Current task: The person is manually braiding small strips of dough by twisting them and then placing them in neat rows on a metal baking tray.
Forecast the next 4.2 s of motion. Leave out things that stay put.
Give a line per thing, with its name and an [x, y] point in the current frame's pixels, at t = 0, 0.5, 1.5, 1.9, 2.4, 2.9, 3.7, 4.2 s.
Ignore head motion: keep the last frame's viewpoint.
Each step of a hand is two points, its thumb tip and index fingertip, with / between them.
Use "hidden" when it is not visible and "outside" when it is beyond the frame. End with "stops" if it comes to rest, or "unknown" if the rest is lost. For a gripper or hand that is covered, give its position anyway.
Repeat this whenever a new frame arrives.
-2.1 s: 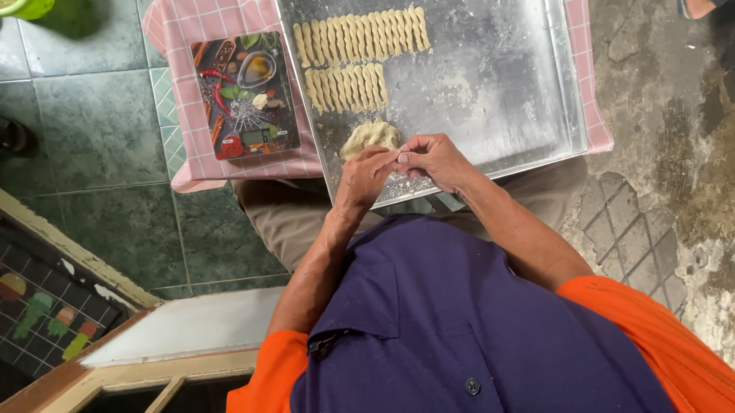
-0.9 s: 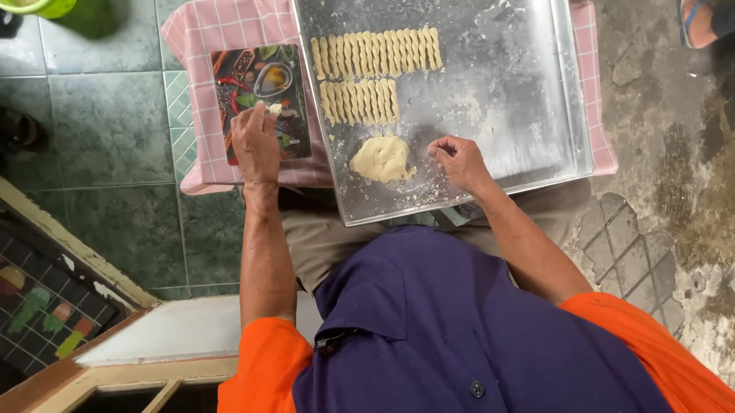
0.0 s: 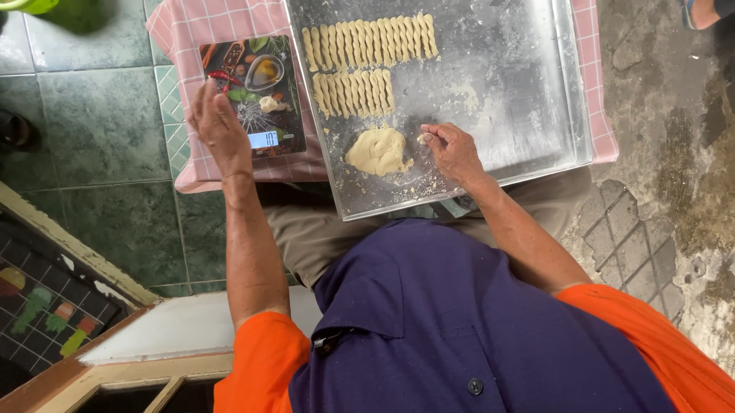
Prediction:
small piece of pale dough: [269, 104] [269, 104] [254, 97] [256, 98] [256, 98] [256, 98] [252, 97] [344, 127]
tiny scrap of pale dough: [424, 139] [423, 139] [423, 139] [423, 139] [422, 147] [405, 147] hidden hidden
left hand: [219, 96]/[213, 79] [213, 109]/[209, 86] [249, 91]/[240, 91] [216, 103]/[212, 89] [245, 100]/[243, 90] [405, 153]/[404, 142] [266, 106]/[254, 86] [348, 124]/[349, 123]
right hand: [424, 130]/[424, 132] [426, 129]/[425, 132] [428, 130]/[425, 131] [428, 127]/[424, 128] [419, 144]/[420, 141] [405, 150]/[406, 142] [412, 148]/[408, 143] [380, 147]/[381, 128]

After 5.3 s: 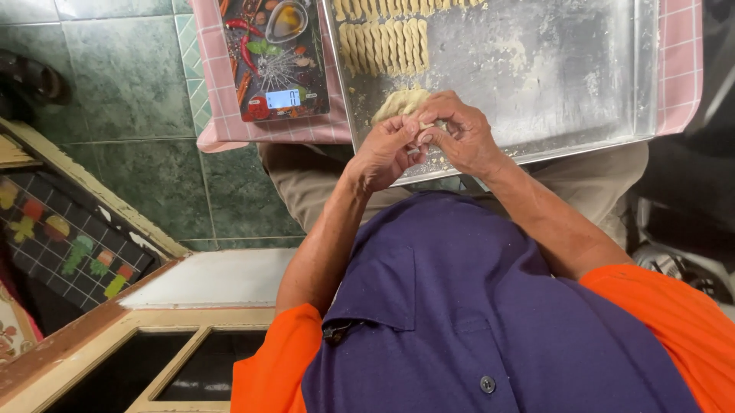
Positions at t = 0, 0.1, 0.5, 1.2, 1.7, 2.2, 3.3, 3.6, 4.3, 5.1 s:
small piece of pale dough: [418, 126] [424, 120] [428, 102] [425, 112] [417, 111] [421, 105] [425, 108] [428, 109] [428, 110] [430, 104]
left hand: [417, 123]/[414, 130] [420, 117]/[416, 124] [426, 106]/[429, 109] [430, 117]/[422, 98] [412, 110]/[411, 98] [419, 108]/[416, 97] [419, 103]/[419, 99] [424, 107]/[432, 104] [425, 107]/[426, 115] [429, 101]/[433, 96]
right hand: [418, 130]/[422, 114] [420, 123]/[423, 111] [424, 115]/[431, 95] [427, 107]/[432, 100] [419, 115]/[420, 100] [423, 103]/[427, 99] [423, 108]/[427, 103] [425, 111]/[430, 101] [433, 104]/[429, 98] [432, 100]/[434, 95]

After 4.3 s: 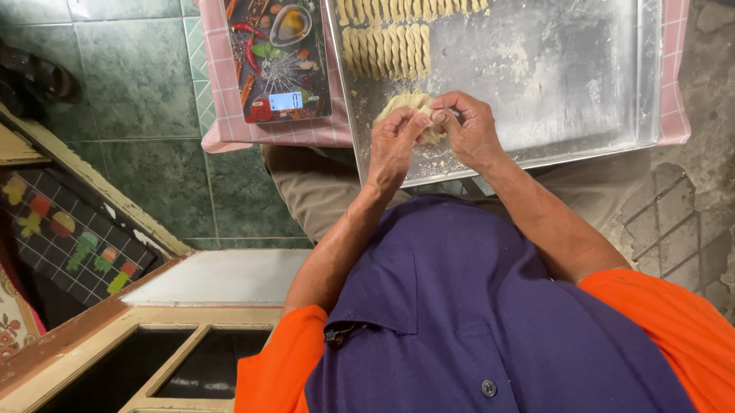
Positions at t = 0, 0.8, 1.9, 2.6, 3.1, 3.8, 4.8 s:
left hand: [424, 112]/[426, 120] [428, 106]/[432, 101] [429, 112]/[438, 110] [423, 108]/[432, 111] [421, 103]/[431, 120] [436, 113]/[426, 93] [421, 98]/[431, 104]
right hand: [433, 109]/[429, 103] [432, 105]/[434, 100] [436, 104]/[435, 101] [433, 110]/[437, 100] [436, 103]/[431, 94] [436, 101]/[434, 94] [427, 111]/[439, 85]

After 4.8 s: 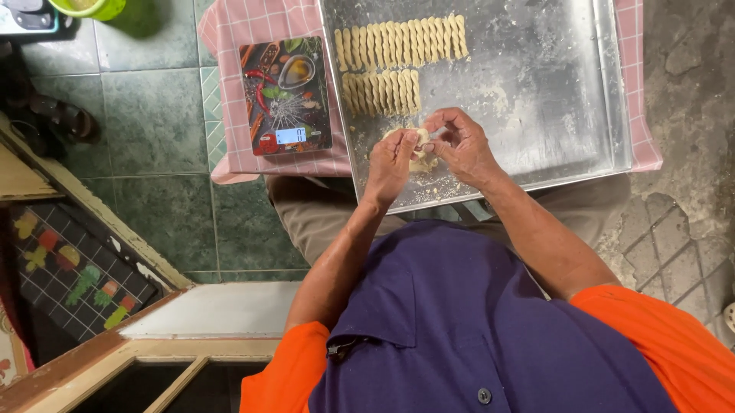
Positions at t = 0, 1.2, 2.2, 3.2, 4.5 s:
left hand: [414, 133]/[424, 139] [419, 135]/[420, 129] stops
right hand: [420, 145]/[429, 122] [425, 134]/[425, 128] [422, 135]/[424, 128] [429, 130]/[429, 121] [428, 128]/[430, 130]

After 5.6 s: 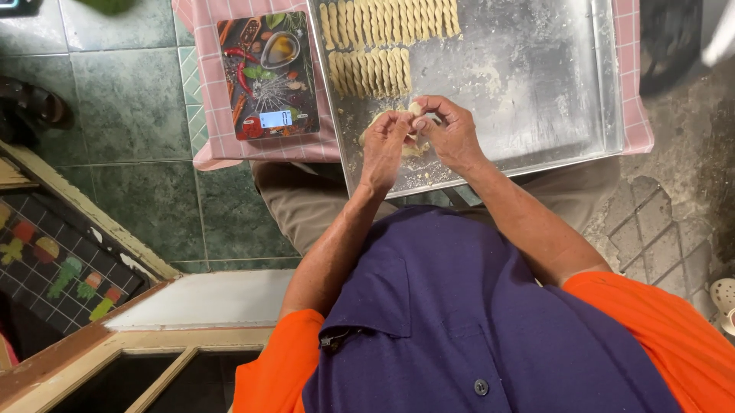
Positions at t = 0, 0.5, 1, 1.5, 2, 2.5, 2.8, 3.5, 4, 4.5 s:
small piece of pale dough: [415, 111] [416, 112] [419, 114] [423, 117] hidden hidden hidden hidden [455, 90] hidden
left hand: [407, 113]/[414, 119] [411, 114]/[411, 108] [413, 114]/[415, 109] [419, 121]/[416, 113] [437, 154]/[430, 119] [432, 151]/[426, 148] [417, 137]/[422, 139] [409, 140]/[419, 128] [415, 142]/[424, 130] [415, 143]/[429, 122]
right hand: [416, 115]/[416, 104] [422, 113]/[419, 111] [422, 110]/[422, 112] [421, 115]/[423, 106] [432, 106]/[440, 74] [421, 46]/[439, 6] [410, 98]/[419, 56] [421, 100]/[431, 56] [427, 46]/outside [428, 67]/[443, 19]

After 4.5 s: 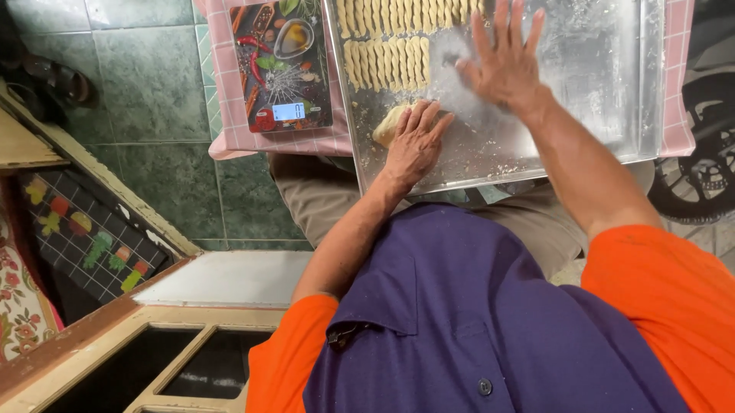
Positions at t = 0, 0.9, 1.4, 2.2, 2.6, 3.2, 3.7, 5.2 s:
small piece of pale dough: hidden hidden [490, 104] hidden hidden hidden [501, 80] hidden

